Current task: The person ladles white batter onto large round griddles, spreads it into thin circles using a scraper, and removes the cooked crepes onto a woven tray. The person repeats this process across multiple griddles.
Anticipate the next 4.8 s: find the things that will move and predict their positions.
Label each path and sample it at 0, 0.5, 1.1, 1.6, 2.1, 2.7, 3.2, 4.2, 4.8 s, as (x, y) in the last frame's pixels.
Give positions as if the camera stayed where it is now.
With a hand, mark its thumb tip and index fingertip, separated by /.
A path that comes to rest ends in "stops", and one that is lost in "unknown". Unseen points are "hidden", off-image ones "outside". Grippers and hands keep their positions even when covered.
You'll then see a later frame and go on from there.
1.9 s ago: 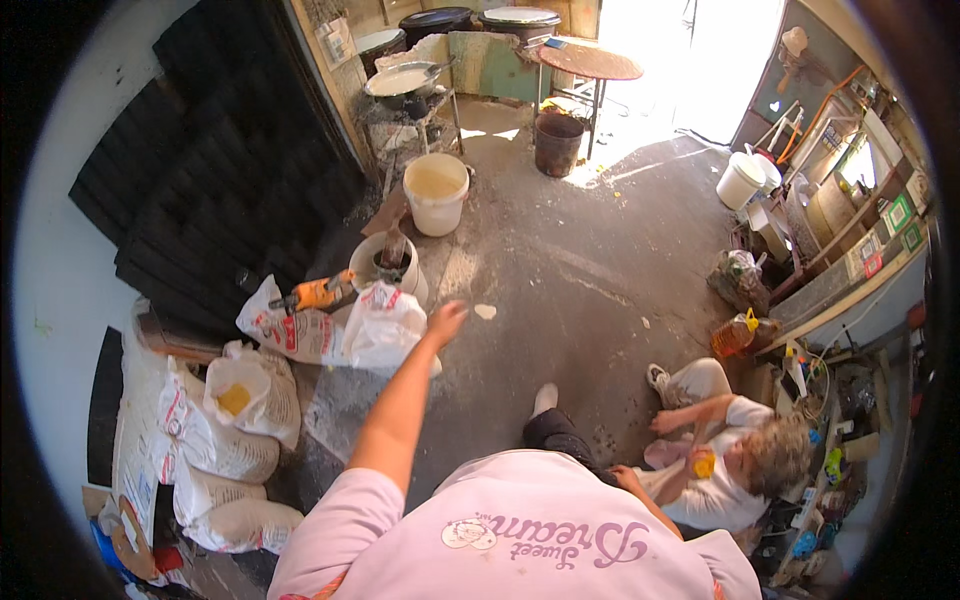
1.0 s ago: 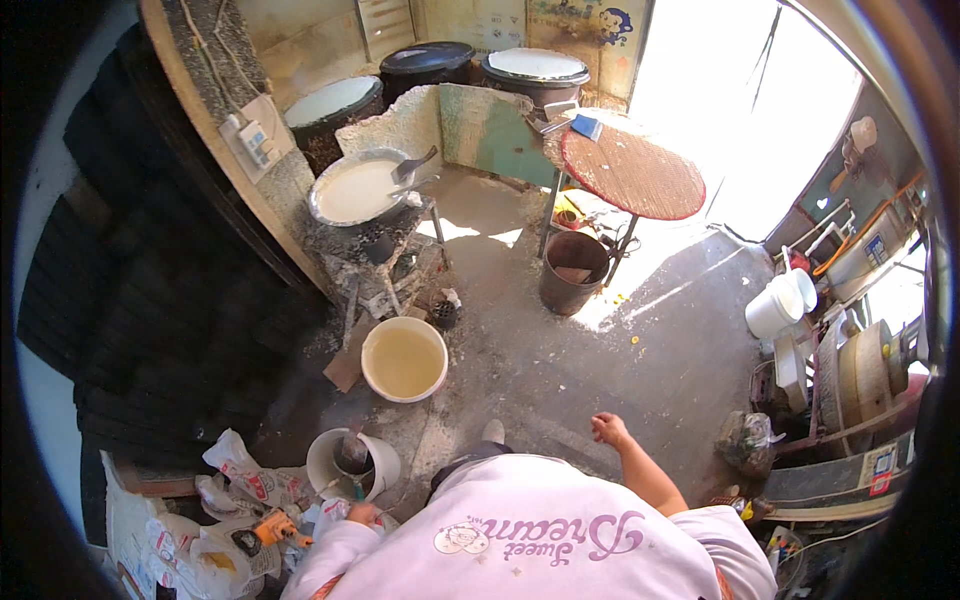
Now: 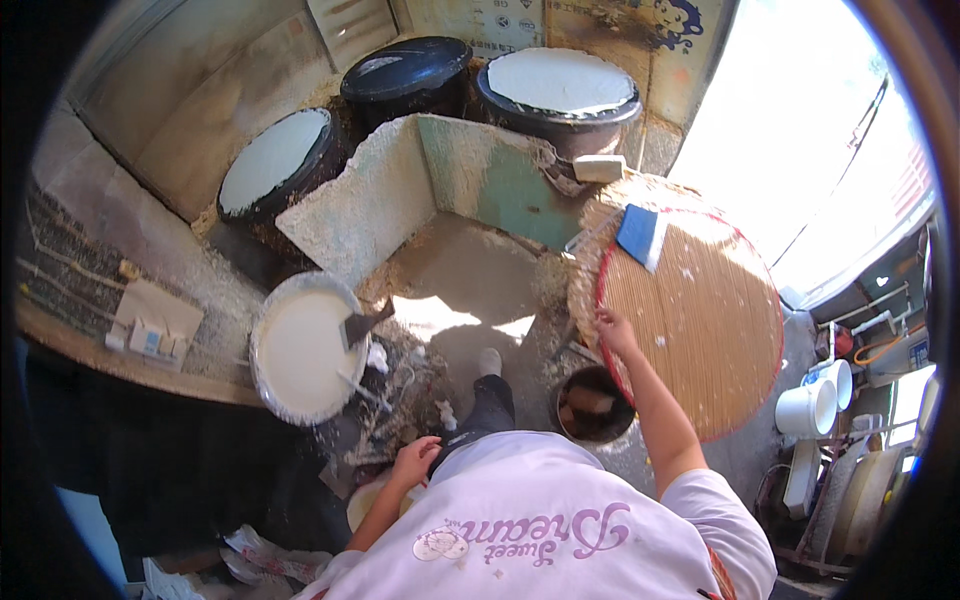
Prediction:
blue plastic scraper: (641, 235) (643, 231) (610, 144) (617, 117) (512, 122) (463, 117) (449, 96) (391, 103) (441, 96)
thin metal rod with loop handle: hidden hidden hidden hidden hidden hidden (460, 107) (387, 116) (568, 160)
left hand: (436, 450)/(437, 440) (415, 257)/(419, 250) (453, 163)/(459, 161) (452, 135)/(458, 136) (504, 124)/(507, 135) (456, 122)/(459, 131) (437, 106)/(446, 112) (385, 112)/(389, 116) (426, 104)/(434, 111)
right hand: (595, 322)/(598, 311) (623, 240)/(659, 237) (612, 153)/(630, 149) (613, 130)/(627, 126) (552, 172)/(571, 158) (590, 239)/(605, 235) (456, 103)/(457, 108) (386, 117)/(387, 120) (549, 181)/(566, 164)

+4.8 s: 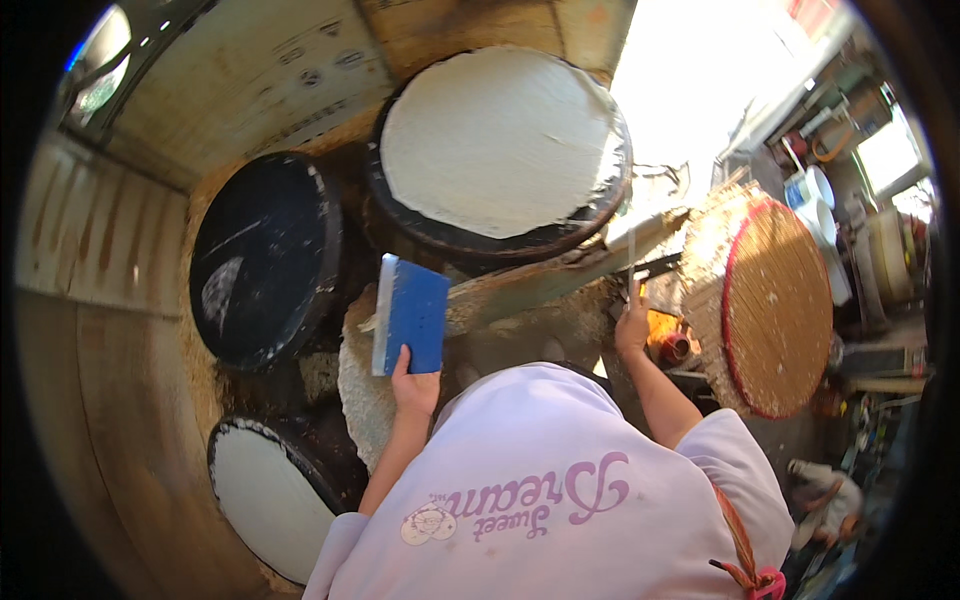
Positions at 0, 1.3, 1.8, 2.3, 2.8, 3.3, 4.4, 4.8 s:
blue plastic scraper: (411, 316) (324, 264) (265, 344) (320, 156) (285, 329) (488, 278) (592, 85) (610, 218)
left hand: (404, 346)/(414, 335) (395, 414)/(402, 401) (372, 424)/(380, 414) (341, 412)/(349, 403) (342, 412)/(351, 403) (360, 396)/(369, 390) (447, 354)/(460, 349) (435, 365)/(448, 359)
right hand: (630, 310)/(638, 279) (349, 273)/(332, 258) (279, 349)/(261, 349) (335, 166)/(333, 155) (301, 327)/(295, 309) (497, 273)/(507, 261) (597, 83)/(607, 84) (624, 205)/(632, 199)

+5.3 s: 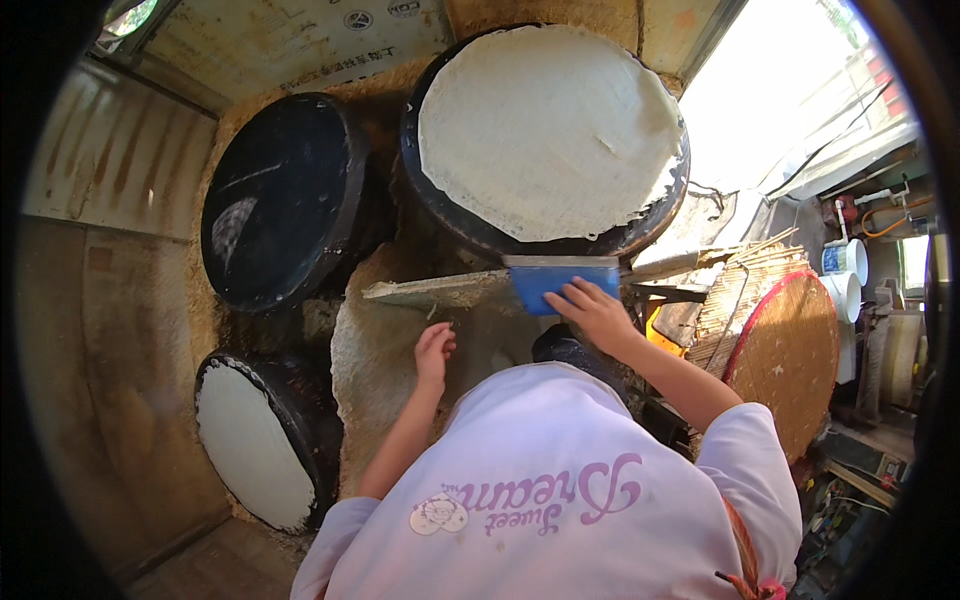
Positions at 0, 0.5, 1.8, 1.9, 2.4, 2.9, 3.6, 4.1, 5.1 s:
blue plastic scraper: (559, 283) (592, 275) (708, 152) (636, 145) (637, 155) (639, 165) (658, 89) (677, 173) (516, 48)
large round crepe: (547, 133) (545, 109) (576, 79) (560, 77) (553, 54) (535, 79) (507, 47) (523, 90) (498, 173)
left hand: (450, 329)/(451, 322) (561, 181)/(556, 179) (557, 131)/(560, 127) (553, 121)/(556, 116) (560, 79)/(566, 71) (546, 141)/(540, 137) (533, 83)/(530, 62) (551, 149)/(549, 139) (566, 279)/(564, 271)
right hand: (575, 311)/(552, 291) (629, 291)/(607, 269) (669, 142)/(682, 151) (627, 127)/(638, 129) (522, 138)/(513, 123) (668, 183)/(652, 167) (673, 110)/(667, 101) (697, 210)/(690, 193) (528, 49)/(548, 38)

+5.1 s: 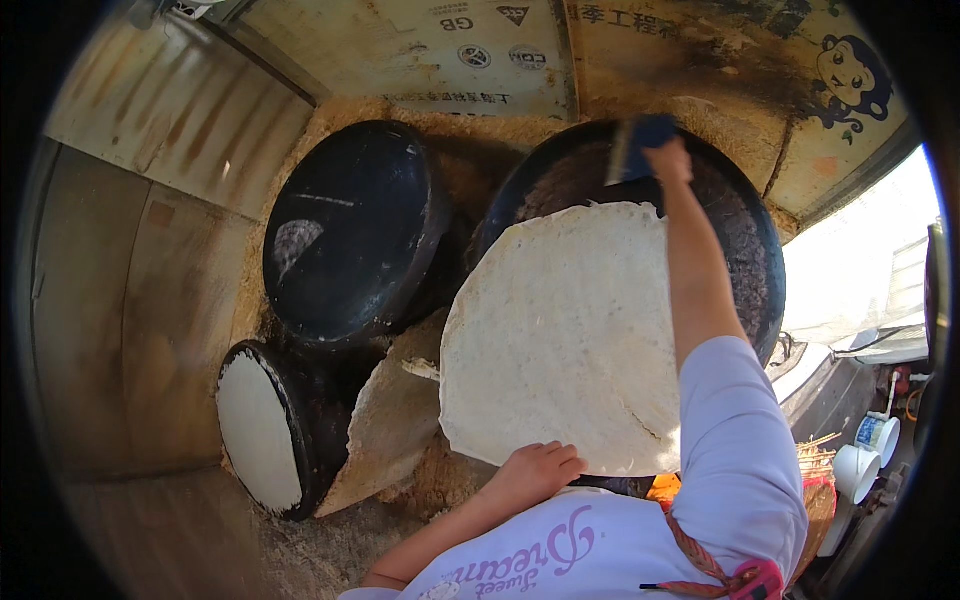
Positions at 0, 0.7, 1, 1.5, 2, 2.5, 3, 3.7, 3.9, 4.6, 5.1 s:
blue plastic scraper: (641, 148) (797, 346) (731, 416) (744, 467) (678, 467) (747, 446) outside outside outside (715, 578) hidden
large round crepe: (562, 337) (613, 353) (656, 359) (619, 297) (631, 333) (647, 360) (761, 565) (741, 563) stops
left hand: (575, 478)/(577, 471) (580, 474)/(574, 473) (693, 467)/(688, 460) (428, 231)/(435, 226) (502, 367)/(506, 368) (509, 406)/(517, 408) (688, 540)/(691, 534) (692, 544)/(689, 541) (684, 543)/(680, 541) (636, 507)/(640, 482) outside
right hand: (653, 155)/(679, 146) (793, 355)/(814, 353) (734, 427)/(745, 424) (742, 479)/(743, 475) (673, 485)/(675, 468) (724, 461)/(725, 448) outside outside outside (721, 586)/(717, 585) (592, 481)/(590, 469)

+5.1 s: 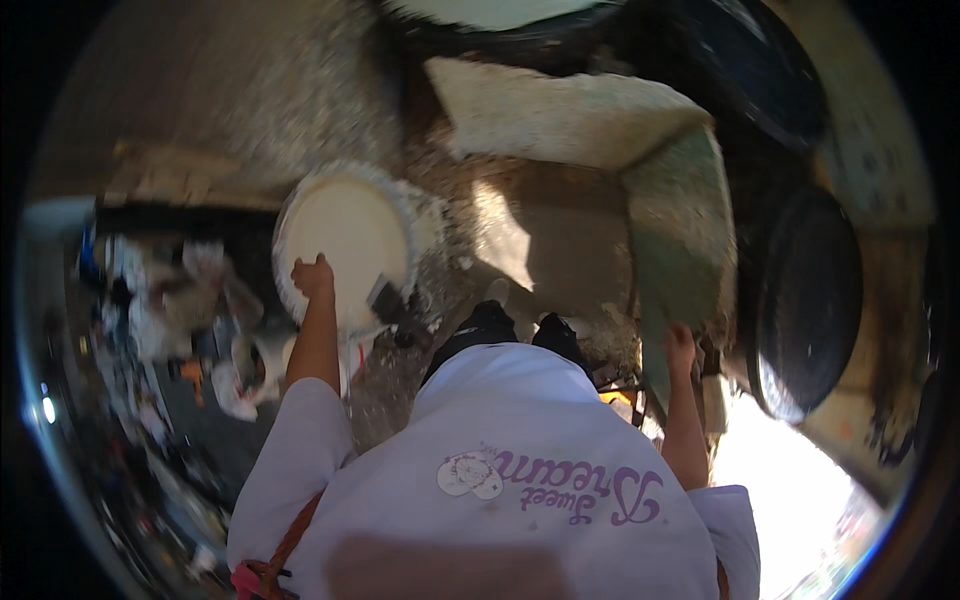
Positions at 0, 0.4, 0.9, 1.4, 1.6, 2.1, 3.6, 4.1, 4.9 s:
long-handled metal ladle: hidden (363, 351) (332, 317) (375, 304) (373, 319) (384, 253) (734, 115) hidden hidden
metal batter spreader with dark handle: (390, 304) (404, 318) (439, 250) (426, 229) (437, 225) (503, 214) (773, 411) (780, 403) (780, 336)
left hand: (330, 254)/(309, 260) (366, 385)/(365, 395) (362, 400)/(365, 404) (368, 372)/(379, 377) (359, 393)/(373, 399) (333, 328)/(341, 339) (684, 155)/(690, 182) (447, 213)/(446, 230) (493, 232)/(486, 243)
right hand: (665, 338)/(671, 329) (422, 315)/(433, 318) (490, 248)/(485, 237) (471, 228)/(460, 198) (479, 234)/(464, 204) (547, 260)/(551, 224) (745, 412)/(752, 418) (756, 416)/(761, 424) (758, 369)/(763, 367)

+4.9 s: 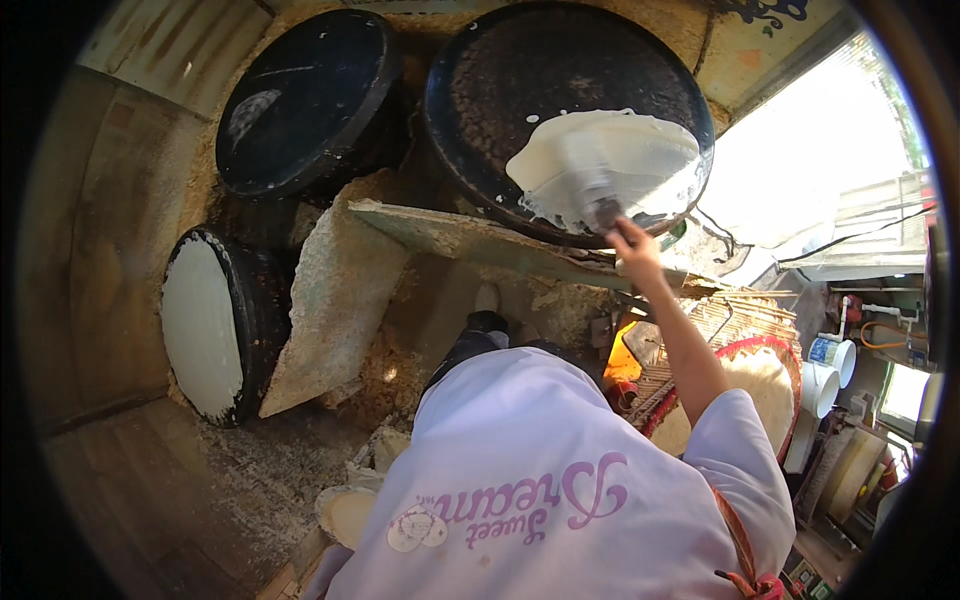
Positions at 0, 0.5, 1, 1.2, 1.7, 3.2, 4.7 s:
metal batter spreader with dark handle: (594, 186) (689, 171) (678, 157) (683, 152) (676, 143) (684, 117) (642, 80)
left hand: (401, 426)/(408, 433) (401, 415)/(407, 420) (400, 406)/(405, 408) (402, 404)/(406, 406) (399, 403)/(404, 403) (392, 370)/(395, 374) (398, 376)/(402, 378)
right hand: (621, 236)/(625, 218) (685, 216)/(686, 214) (680, 201)/(695, 191) (676, 190)/(674, 189) (683, 187)/(697, 178) (681, 150)/(684, 151) (647, 114)/(647, 114)

